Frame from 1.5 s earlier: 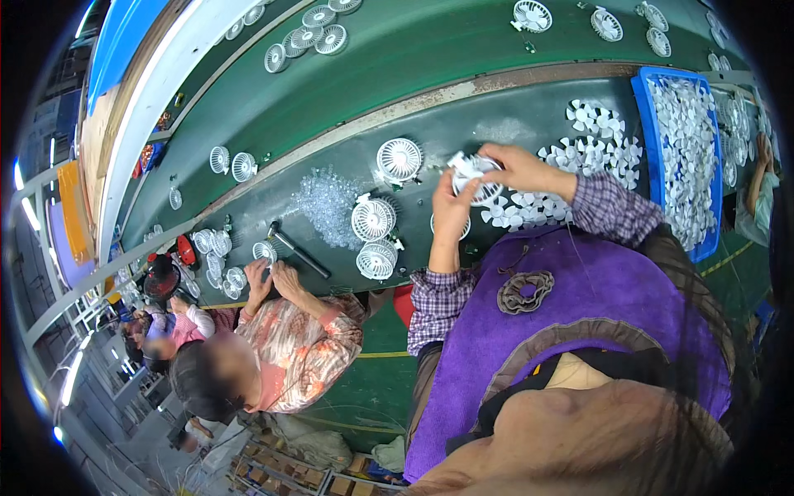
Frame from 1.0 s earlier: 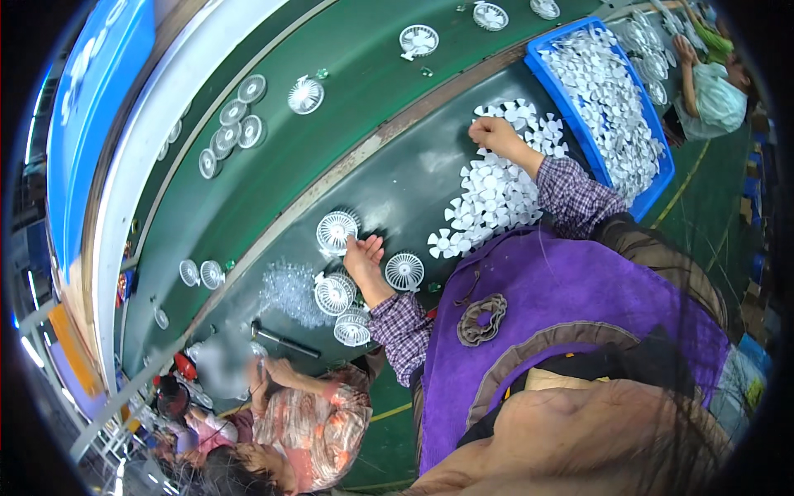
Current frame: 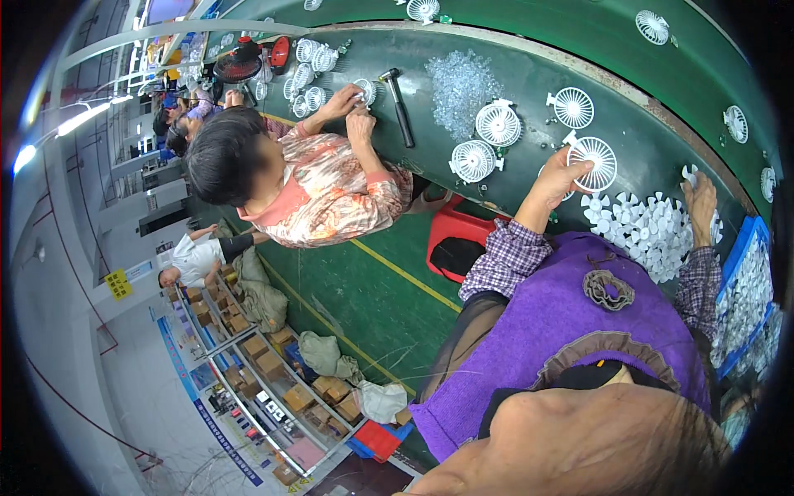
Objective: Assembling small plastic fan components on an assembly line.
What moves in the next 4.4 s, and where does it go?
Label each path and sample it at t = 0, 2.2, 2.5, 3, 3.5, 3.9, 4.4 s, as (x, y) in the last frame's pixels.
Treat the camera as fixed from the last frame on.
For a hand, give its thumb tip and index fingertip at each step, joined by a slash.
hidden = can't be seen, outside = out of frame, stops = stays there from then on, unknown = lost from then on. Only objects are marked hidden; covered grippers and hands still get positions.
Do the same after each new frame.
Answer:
white round fan housing: (591, 164) (705, 92) stops
white round fan housing: (573, 108) (583, 145) (580, 148) (600, 150) (609, 182) (674, 80) (674, 80)
small white fan blade: hidden (700, 219) (688, 196) (606, 151) (609, 182) (674, 80) (674, 80)
left hand: (591, 164)/(592, 152) (581, 154)/(584, 142) (587, 151)/(583, 138) (608, 166)/(604, 144) (610, 177)/(609, 160) (518, 41)/(502, 38) (501, 22)/(488, 6)
right hand: (690, 183)/(698, 173) (699, 220)/(708, 221) (688, 206)/(700, 195) (613, 170)/(615, 149) (616, 181)/(620, 162) (651, 153)/(653, 149) (643, 171)/(648, 176)

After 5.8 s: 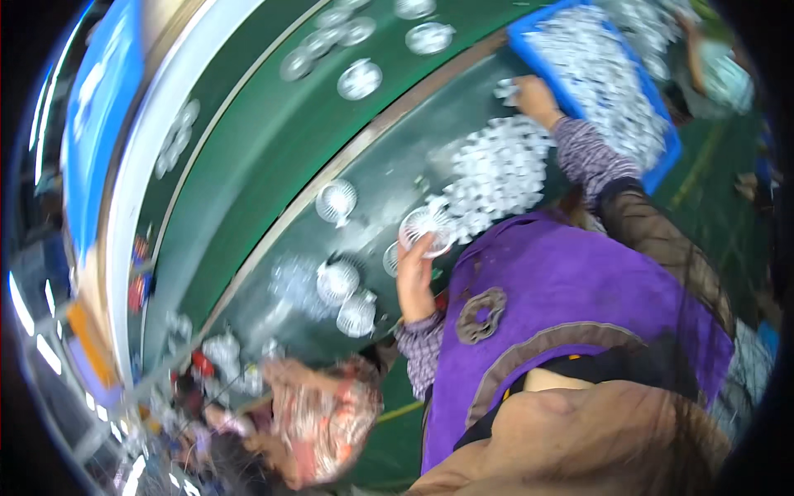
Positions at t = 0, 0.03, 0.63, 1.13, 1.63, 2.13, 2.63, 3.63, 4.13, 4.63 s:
white round fan housing: (426, 231) (426, 229) (385, 210) (403, 210) (409, 204) (376, 37) stops
white round fan housing: (336, 201) (336, 201) (336, 201) (336, 201) (336, 201) (341, 203) (390, 214) (402, 212) (300, 111) (300, 111)
white round fan housing: (398, 259) (398, 259) (398, 259) (398, 259) (398, 259) (398, 259) (398, 259) (398, 259) (409, 264) (391, 239)
small white fan blade: (507, 91) (503, 90) (414, 155) (369, 246) (365, 226) (329, 79) stops
small white fan blade: hidden hidden hidden hidden hidden hidden (446, 168) (364, 223) (270, 151) (270, 151)
left hand: (426, 240)/(415, 224) (429, 234)/(417, 217) (391, 231)/(370, 214) (402, 218)/(388, 212) (397, 213)/(388, 207) (330, 209)/(317, 219) (390, 230)/(371, 210) (390, 219)/(374, 210) (395, 265)/(386, 264) (393, 253)/(379, 233)
right hand: (513, 96)/(510, 89) (515, 89)/(511, 80) (442, 150)/(426, 131) (411, 219)/(398, 204) (405, 206)/(397, 191) (452, 154)/(450, 147) (468, 175)/(461, 158) (395, 213)/(392, 196) (438, 140)/(438, 135) (465, 165)/(456, 159)

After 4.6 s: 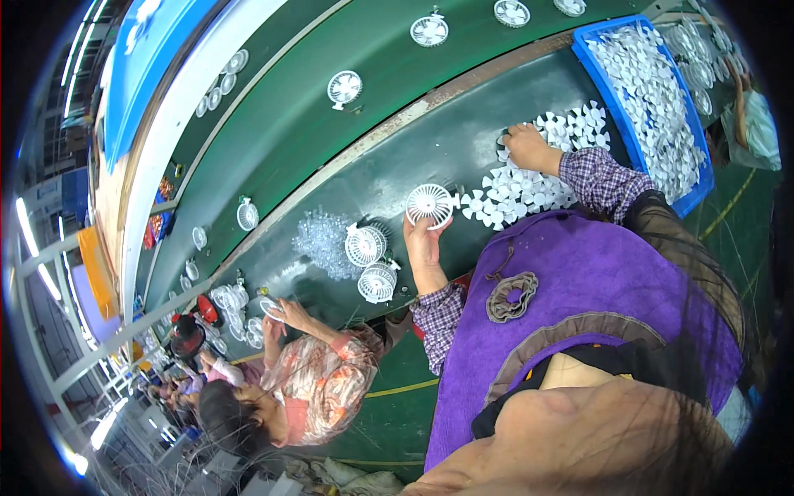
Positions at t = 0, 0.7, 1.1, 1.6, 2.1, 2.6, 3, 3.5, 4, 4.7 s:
white round fan housing: (429, 206) (445, 186) (451, 193) (322, 108) stops
bunch of white fan blades: hidden hidden hidden hidden hidden hidden (638, 60) (648, 72) (638, 78) (663, 85)
left hand: (431, 218)/(420, 197) (448, 188)/(435, 176) (447, 186)/(438, 174) (362, 137)/(371, 136) (475, 137)/(476, 139) (592, 61)/(579, 53) (622, 90)/(606, 43) (628, 78)/(606, 48) (639, 80)/(615, 48) (677, 82)/(662, 60)
right hand: (517, 152)/(509, 145) (458, 194)/(446, 176) (458, 188)/(450, 168) (519, 160)/(521, 150) (694, 158)/(694, 166) (657, 121)/(659, 121) (645, 40)/(651, 33) (675, 113)/(672, 106) (650, 110)/(662, 83) (666, 110)/(681, 79)

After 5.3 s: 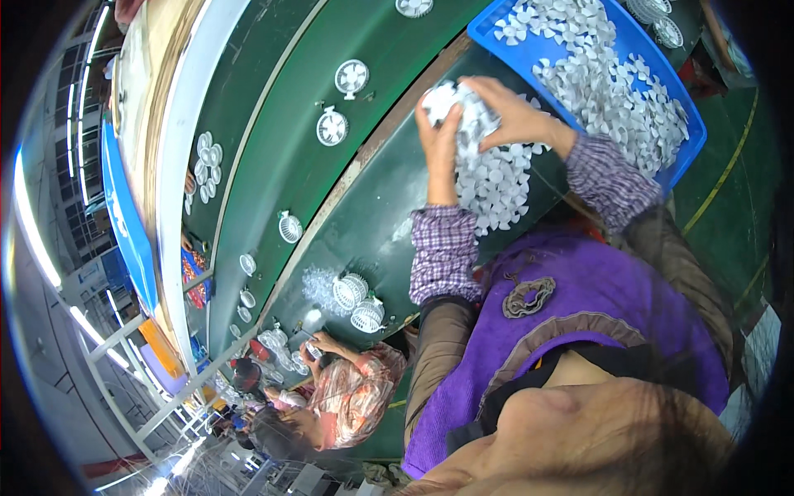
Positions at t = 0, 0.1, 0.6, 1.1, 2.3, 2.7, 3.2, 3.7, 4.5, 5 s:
white round fan housing: (290, 227) (290, 227) (290, 227) (290, 227) (290, 227) (290, 227) (290, 227) (290, 227) (332, 164) (321, 210)
bunch of white fan blades: (462, 117) (433, 151) (421, 189) (441, 187) hidden hidden hidden hidden hidden hidden
bunch of white fan blades: hidden hidden hidden (597, 100) (592, 73) (581, 40) (531, 112) (418, 221) (373, 224) (373, 224)
left hand: (459, 107)/(432, 92) (428, 143)/(407, 132) (408, 201)/(387, 185) (421, 176)/(403, 171) (598, 48)/(583, 38) (591, 22)/(584, 13) (537, 108)/(515, 76) (413, 213)/(393, 201) (332, 173)/(326, 176) (349, 203)/(343, 197)
right hand: (485, 146)/(466, 81) (456, 177)/(435, 118) (447, 189)/(423, 157) (645, 178)/(654, 156) (587, 85)/(591, 60) (571, 58)/(604, 23) (529, 143)/(540, 87) (439, 237)/(416, 202) (383, 179)/(376, 169) (385, 186)/(375, 182)

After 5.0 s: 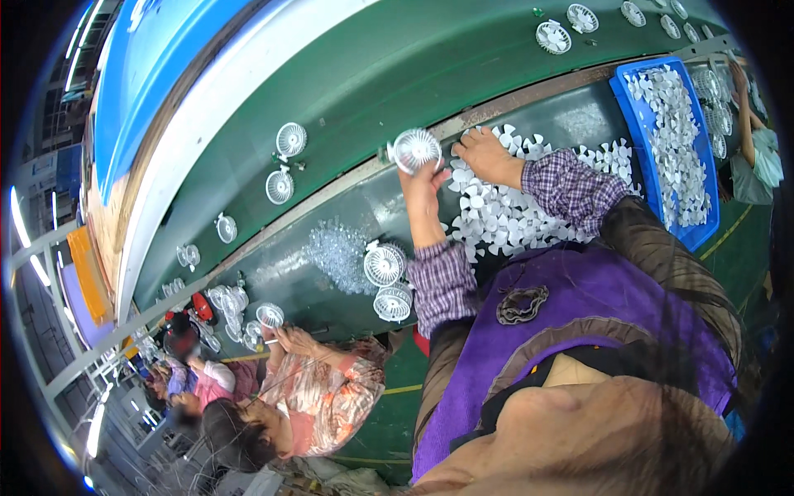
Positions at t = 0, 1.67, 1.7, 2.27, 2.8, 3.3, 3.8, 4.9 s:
white round fan housing: (416, 151) (446, 110) (564, 60) stops
white round fan housing: (385, 264) (385, 264) (385, 264) (386, 265) (420, 256) (436, 212) (452, 218) (404, 67)
white round fan housing: (279, 187) (279, 187) (279, 187) (279, 187) (279, 187) (279, 187) (279, 187) (349, 139)
small white fan blade: hidden hidden hidden hidden (516, 111) (481, 132) (458, 208) (405, 66)
left hand: (431, 161)/(418, 151) (385, 252)/(382, 255) (373, 259)/(372, 265) (373, 279)/(370, 287) (420, 262)/(409, 243) (434, 208)/(425, 194) (462, 207)/(448, 191) (370, 141)/(362, 149)
right hand: (472, 159)/(462, 151) (467, 111)/(469, 100) (473, 102)/(477, 89) (485, 142)/(475, 120) (516, 110)/(511, 99) (488, 139)/(481, 123) (468, 215)/(456, 198) (418, 95)/(404, 76)

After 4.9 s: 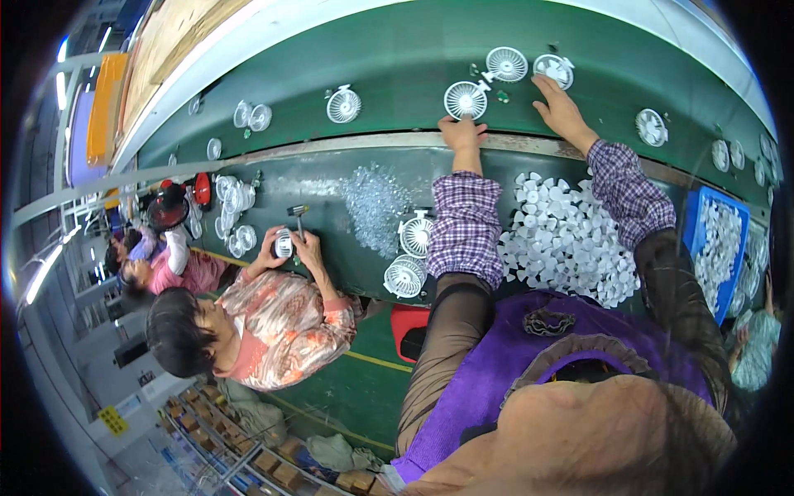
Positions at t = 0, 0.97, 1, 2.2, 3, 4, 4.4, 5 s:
white round fan housing: (553, 72) (644, 131) stops
white round fan housing: (465, 100) (536, 233) (529, 234) (497, 233) (519, 236) (572, 92) stops
white round fan housing: (506, 63) (506, 63) (506, 63) (506, 63) (506, 63) (506, 63) (471, 196) (486, 245)
small white fan blade: (553, 72) (624, 109) (624, 109) (624, 109) (624, 109) hidden hidden hidden
small white fan blade: hidden hidden hidden (585, 185) (528, 237) (572, 92) stops
left hand: (467, 113)/(454, 116) (496, 225)/(510, 221) (492, 224)/(507, 223) (491, 225)/(486, 202) (518, 225)/(511, 208) (456, 197)/(442, 188) (462, 171)/(462, 166) (498, 233)/(498, 215)
right hand: (538, 101)/(535, 78) (508, 249)/(508, 243) (506, 255)/(505, 250) (590, 191)/(587, 170) (535, 235)/(532, 214) (572, 188)/(568, 181) (560, 196)/(559, 179) (566, 217)/(570, 209)

